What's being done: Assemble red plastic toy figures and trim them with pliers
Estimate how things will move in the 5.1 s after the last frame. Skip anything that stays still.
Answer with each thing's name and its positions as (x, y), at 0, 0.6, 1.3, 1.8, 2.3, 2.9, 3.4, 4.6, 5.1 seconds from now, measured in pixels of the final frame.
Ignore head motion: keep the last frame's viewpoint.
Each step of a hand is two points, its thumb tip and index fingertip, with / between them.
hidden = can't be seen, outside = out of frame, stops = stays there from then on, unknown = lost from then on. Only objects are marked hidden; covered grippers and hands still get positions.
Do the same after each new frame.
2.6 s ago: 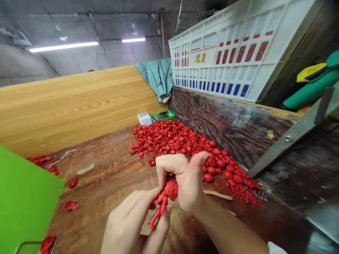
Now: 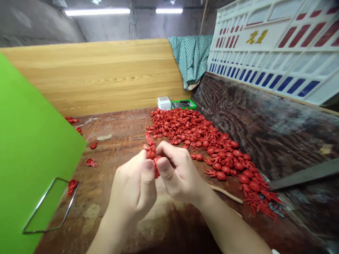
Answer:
red plastic toy figure: (152, 154) (154, 157) (149, 151) (152, 156) (153, 148) (157, 161) (153, 164) (160, 169) (148, 155)
left hand: (149, 159)/(158, 173) (148, 163)/(157, 187) (141, 149)/(157, 170) (140, 162)/(139, 135) (149, 159)/(138, 159) (157, 176)/(149, 145) (147, 175)/(141, 151) (150, 185)/(150, 158) (142, 163)/(129, 139)
right hand: (147, 163)/(155, 169) (157, 161)/(160, 175) (144, 179)/(146, 146) (151, 180)/(144, 152) (158, 163)/(157, 138) (162, 182)/(147, 140) (154, 177)/(143, 143) (164, 185)/(140, 150) (155, 165)/(151, 151)

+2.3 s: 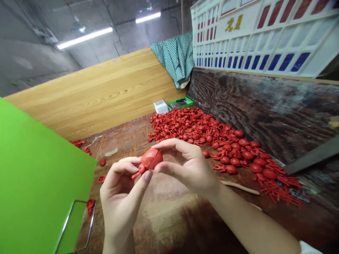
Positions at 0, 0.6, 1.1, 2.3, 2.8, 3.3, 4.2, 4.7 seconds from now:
red plastic toy figure: (148, 162) (151, 176) (150, 178) (155, 183) (144, 170) (194, 223) hidden hidden
pliers with tan handles: (229, 184) (229, 184) (229, 184) (229, 184) (229, 184) (229, 184) outside hidden
left hand: (148, 173)/(138, 175) (157, 189)/(143, 161) (148, 188)/(138, 167) (150, 199)/(147, 172) (140, 179)/(124, 160) (200, 247)/(192, 226) unknown
right hand: (152, 177)/(150, 152) (155, 198)/(136, 160) (149, 193)/(135, 162) (154, 202)/(133, 170) (151, 179)/(147, 165) (246, 169)/(209, 161) outside/(248, 236) unknown

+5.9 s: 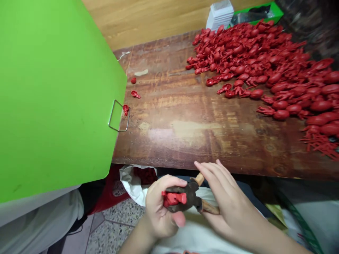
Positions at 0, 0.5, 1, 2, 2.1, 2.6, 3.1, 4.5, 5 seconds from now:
red plastic toy figure: (174, 199) (172, 187) (136, 182) hidden hidden hidden hidden hidden hidden
pliers with tan handles: (198, 196) (200, 210) (205, 202) (245, 137) (245, 134) (245, 119) (262, 118) stops
red toy half shell: (126, 109) (126, 109) (126, 109) (115, 105) (115, 104) (168, 79) (188, 72) (181, 74) (183, 75)
left hand: (179, 225)/(185, 184) (182, 191)/(188, 178) (141, 179)/(141, 186) (128, 106)/(121, 107) (127, 103)/(120, 104) (174, 73)/(166, 69) (190, 64)/(189, 65) (188, 64)/(188, 68) (187, 64)/(186, 68)
right hand: (200, 205)/(197, 166) (209, 209)/(194, 200) (216, 212)/(195, 195) (245, 144)/(251, 139) (242, 140)/(249, 136) (247, 121)/(253, 120) (233, 72)/(238, 74) (204, 60)/(205, 58) (246, 59)/(250, 52)

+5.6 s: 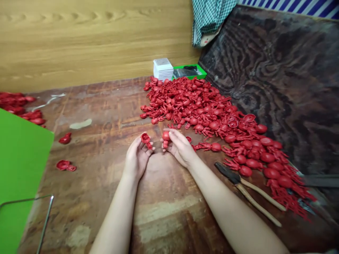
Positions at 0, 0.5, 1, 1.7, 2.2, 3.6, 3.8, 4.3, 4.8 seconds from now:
red toy half shell: (146, 140) (123, 144) (143, 147) (143, 141) (142, 141) (146, 141) stops
red toy half shell: (166, 139) (151, 158) stops
red toy half with limbs: (171, 130) (174, 131) (168, 135) (153, 147) (153, 144) (158, 138) (155, 141) stops
left hand: (141, 138)/(144, 134) (117, 138)/(125, 136) (142, 138)/(142, 137) (145, 142)/(143, 138) (137, 141)/(140, 135) (144, 139)/(143, 134) stops
right hand: (168, 134)/(160, 133) (174, 133)/(175, 131) (162, 146)/(162, 141) (144, 138)/(148, 133) (146, 139)/(146, 133) (153, 134)/(154, 130) (151, 136)/(151, 131) stops

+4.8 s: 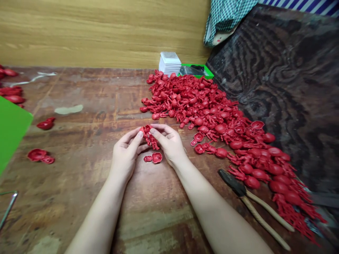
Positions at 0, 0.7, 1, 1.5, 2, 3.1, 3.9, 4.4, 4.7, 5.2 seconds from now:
red toy half shell: (147, 133) (146, 136) (145, 138) (158, 142) (167, 149) (147, 131) (151, 138) (157, 135) (149, 131) (125, 144)
red toy half with limbs: (151, 138) (147, 141) (144, 143) (156, 144) (163, 152) (145, 129) (152, 135) (158, 132) (148, 128) (126, 140)
left hand: (146, 132)/(144, 128) (146, 135)/(143, 129) (144, 133)/(144, 128) (159, 145)/(158, 142) (167, 157)/(169, 150) (139, 131)/(139, 127) (154, 143)/(150, 124) (160, 144)/(150, 126) (150, 135)/(146, 127) (124, 139)/(127, 140)
right hand: (150, 130)/(150, 126) (148, 134)/(147, 128) (143, 139)/(142, 128) (164, 127)/(154, 135) (184, 122)/(166, 147) (150, 138)/(144, 125) (148, 134)/(145, 134) (152, 129)/(148, 134) (162, 112)/(153, 122) (289, 240)/(273, 223)

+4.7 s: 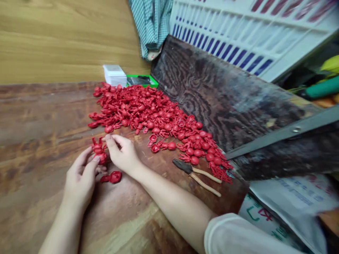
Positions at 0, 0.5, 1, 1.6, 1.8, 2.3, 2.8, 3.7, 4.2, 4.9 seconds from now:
pliers with tan handles: (195, 174) (195, 174) (197, 188) hidden hidden hidden hidden hidden hidden hidden
red toy half shell: (100, 152) (66, 178) hidden hidden hidden hidden hidden hidden hidden hidden
red toy half with limbs: (99, 150) (66, 173) hidden hidden hidden hidden hidden hidden hidden hidden
left hand: (102, 157)/(98, 149) (62, 172)/(69, 172) unknown
right hand: (105, 133)/(102, 142) (220, 196)/(210, 190) (208, 195)/(206, 191) unknown

